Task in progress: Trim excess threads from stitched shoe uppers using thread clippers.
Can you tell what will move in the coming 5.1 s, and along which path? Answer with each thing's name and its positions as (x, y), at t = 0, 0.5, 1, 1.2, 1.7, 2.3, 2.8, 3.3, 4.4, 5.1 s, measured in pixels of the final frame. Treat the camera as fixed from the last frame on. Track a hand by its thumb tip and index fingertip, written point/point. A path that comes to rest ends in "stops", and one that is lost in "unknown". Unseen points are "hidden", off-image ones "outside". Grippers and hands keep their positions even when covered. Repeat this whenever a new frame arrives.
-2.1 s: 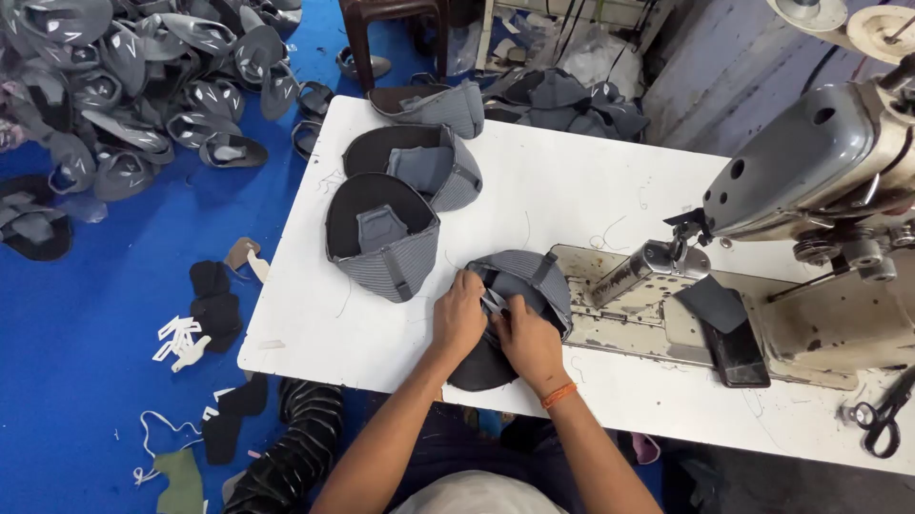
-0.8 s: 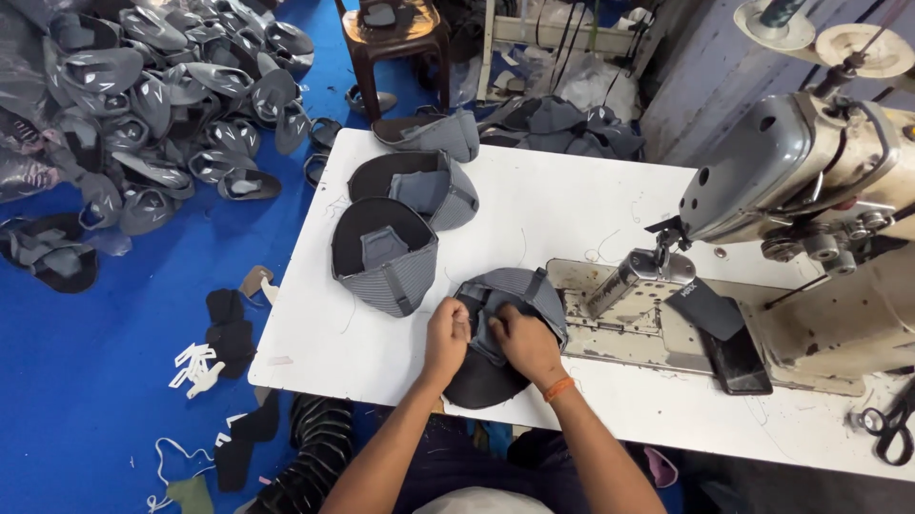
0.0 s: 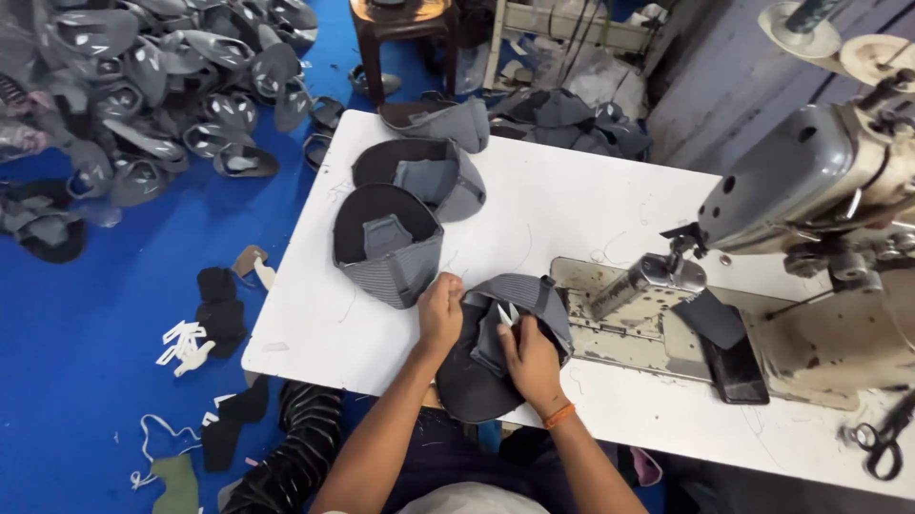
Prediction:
red-handled thread clippers: (509, 316) (475, 327) (463, 303) (467, 302) (485, 302) (487, 303) (487, 363) (482, 358) (591, 359) (589, 367)
grey knit shoe upper: (500, 343) (496, 347) (498, 344) (492, 342) (499, 342) (499, 341) (507, 343) (508, 344) (515, 362) (509, 368)
left hand: (456, 283)/(458, 285) (426, 296)/(431, 299) (430, 314)/(437, 305) (402, 312)/(408, 307) (431, 332)/(440, 313) (452, 368)/(448, 344) (458, 343)/(455, 341) (464, 346)/(458, 348) (470, 391)/(488, 398) (481, 380)/(477, 352)
right hand: (502, 329)/(517, 328) (476, 341)/(496, 332) (461, 313)/(475, 314) (465, 313)/(481, 310) (479, 314)/(493, 312) (480, 314)/(493, 317) (486, 376)/(502, 362) (483, 365)/(503, 365) (569, 361)/(591, 370) (565, 365)/(582, 363)

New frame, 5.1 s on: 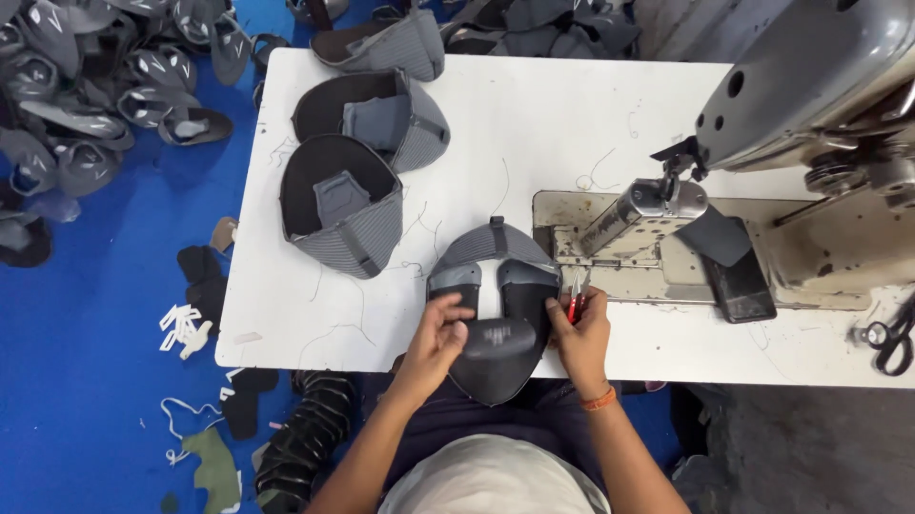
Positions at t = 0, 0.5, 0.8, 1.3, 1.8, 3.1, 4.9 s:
red-handled thread clippers: (576, 300) (573, 302) (586, 347) (622, 357) (628, 349) (572, 347) hidden
grey knit shoe upper: (493, 310) (490, 302) (486, 272) (530, 296) (554, 281) (473, 295) (445, 300)
left hand: (465, 326)/(459, 297) (515, 281)/(504, 262) (477, 276)/(491, 259) (530, 349)/(526, 293) (574, 335)/(563, 317) (496, 309)/(509, 298) (383, 259)/(380, 237)
right hand: (551, 301)/(569, 296) (547, 305)/(557, 299) (562, 338)/(562, 328) (587, 341)/(604, 293) (584, 343)/(616, 297) (553, 360)/(592, 322) unknown

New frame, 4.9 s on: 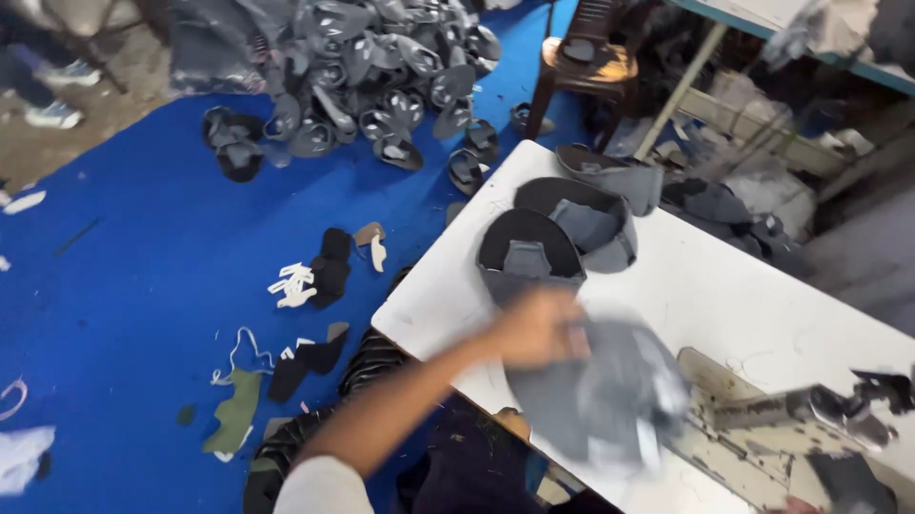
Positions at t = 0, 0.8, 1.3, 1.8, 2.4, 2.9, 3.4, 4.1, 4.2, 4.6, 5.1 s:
red-handled thread clippers: hidden (703, 451) (647, 400) (647, 397) hidden hidden hidden (589, 396) (593, 388) (611, 381) hidden
grey knit shoe upper: (529, 257) (607, 347) (584, 337) (582, 337) hidden hidden (539, 362) (534, 346) (559, 334) (579, 317) (473, 289)
grey knit shoe upper: (579, 223) (579, 223) (579, 223) (579, 223) (579, 223) (579, 223) (579, 223) (579, 223) (579, 223) (579, 223) (571, 272)
grey knit shoe upper: (612, 176) (612, 176) (612, 176) (612, 176) (636, 185) (844, 88) outside (775, 191) (799, 200) (688, 206) (688, 206)
grey knit shoe upper: hidden hidden hidden hidden hidden hidden outside (759, 287) stops
left hand: (567, 327)/(569, 309) (588, 423)/(594, 415) (581, 410)/(582, 379) (571, 279)/(552, 258) (655, 236)/(636, 203) (846, 67)/(830, 69) outside (731, 187)/(740, 167) (782, 233)/(799, 208) (593, 325)/(584, 270) (420, 296)/(424, 278)

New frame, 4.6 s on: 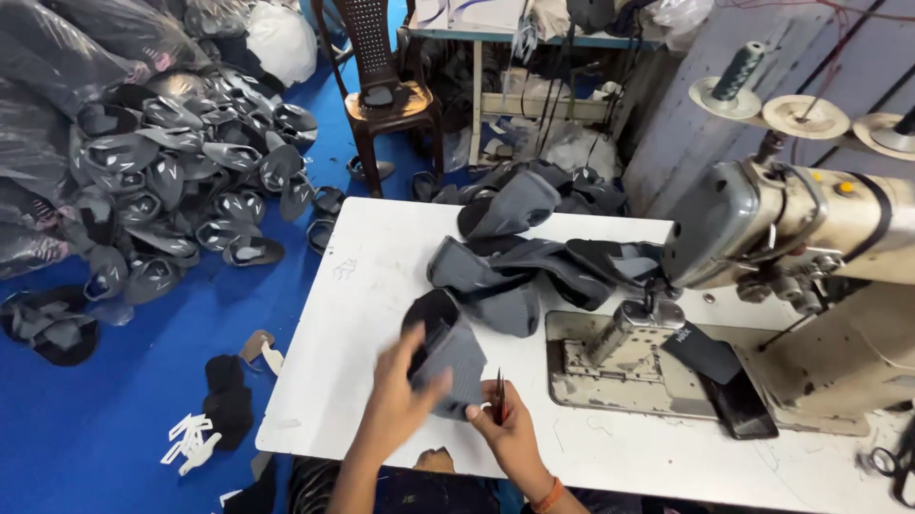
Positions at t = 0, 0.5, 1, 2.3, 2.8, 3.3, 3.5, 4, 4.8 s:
red-handled thread clippers: (499, 400) hidden hidden (427, 418) (427, 415) (442, 408) (442, 408) (436, 417) (466, 427)
grey knit shoe upper: (446, 357) (345, 374) (368, 397) (385, 412) (388, 415) (385, 412) (387, 411) (385, 410) (335, 435)
grey knit shoe upper: (483, 288) (406, 315) (424, 319) (448, 331) stops
left hand: (447, 366)/(419, 319) (289, 411)/(287, 390) (306, 435)/(307, 424) (406, 397)/(409, 396) (411, 399)/(411, 398) (415, 437)/(417, 425) (415, 430)/(417, 422) (398, 417)/(399, 417) (323, 399)/(316, 386)
right hand: (466, 407)/(477, 391) (450, 371)/(448, 366) (440, 374)/(460, 331) (429, 432)/(448, 414) (429, 423)/(443, 412) (439, 417)/(456, 406) (440, 417)/(458, 405) (432, 432)/(449, 412) (460, 438)/(473, 425)

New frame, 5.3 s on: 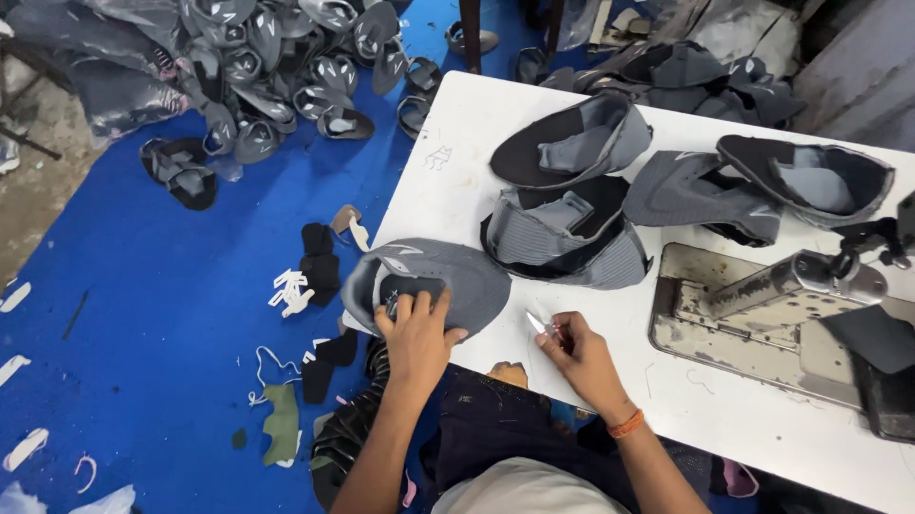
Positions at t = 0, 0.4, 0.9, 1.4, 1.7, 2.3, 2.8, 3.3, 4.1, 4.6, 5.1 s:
red-handled thread clippers: (545, 328) (541, 325) (478, 315) (469, 306) (474, 296) (491, 291) (489, 294) (486, 294) (491, 290) (553, 260) (563, 312)
grey knit shoe upper: (426, 290) (428, 291) (420, 290) (429, 288) (423, 279) (430, 288) (431, 314) (423, 314) (432, 298) (457, 331) (478, 331)
left hand: (463, 331)/(445, 291) (454, 314)/(466, 315) (440, 299)/(443, 291) (452, 296)/(449, 297) (407, 261)/(408, 256) (428, 272)/(432, 277) (350, 291)/(349, 290) (439, 327)/(437, 320) (367, 271)/(348, 259) (438, 344)/(431, 307) (511, 382)/(517, 382)
right hand: (539, 337)/(555, 327) (530, 334)/(544, 325) (477, 330)/(496, 309) (468, 312)/(485, 305) (474, 312)/(488, 298) (484, 305)/(499, 295) (481, 305)/(500, 295) (479, 306)/(499, 295) (485, 304)/(503, 291) (548, 270)/(552, 255) (570, 319)/(569, 310)

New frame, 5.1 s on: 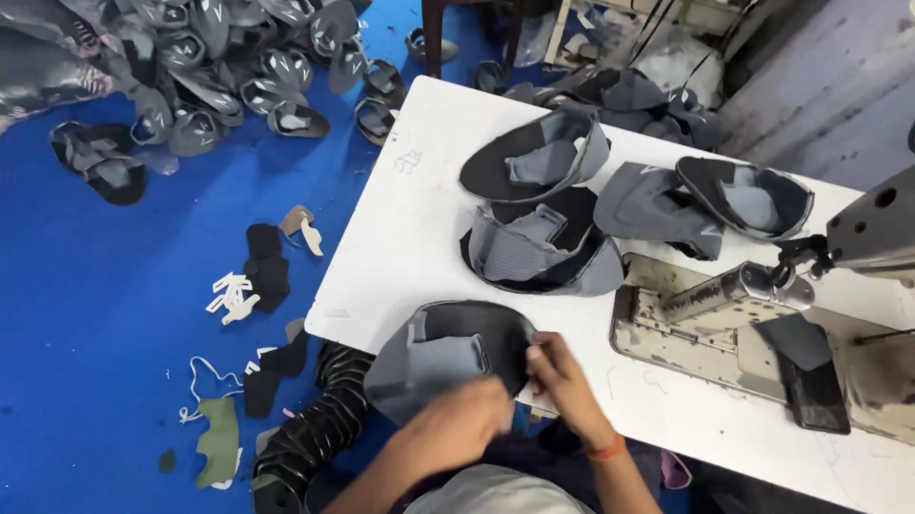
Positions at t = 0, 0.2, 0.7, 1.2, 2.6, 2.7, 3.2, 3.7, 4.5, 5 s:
red-handled thread clippers: (532, 340) (522, 321) (507, 329) (502, 330) (491, 316) (491, 316) (500, 315) (513, 324) (495, 430) hidden
grey knit shoe upper: (449, 363) (442, 372) (463, 323) (466, 332) (473, 335) (472, 336) (458, 331) (406, 347) (344, 333) (439, 305)
left hand: (485, 415)/(491, 415) (486, 333)/(476, 315) (510, 278)/(503, 272) (511, 283)/(510, 290) (483, 294)/(486, 295) (483, 295)/(485, 297) (372, 270)/(367, 256) (361, 343)/(336, 323) (264, 373)/(236, 354) (360, 328)/(349, 276)
right hand: (539, 348)/(536, 338) (515, 337)/(518, 332) (503, 342)/(519, 331) (499, 342)/(517, 335) (490, 327)/(510, 324) (490, 326)/(508, 322) (497, 328)/(513, 324) (511, 337)/(519, 329) (480, 426)/(470, 413) (515, 355)/(519, 348)

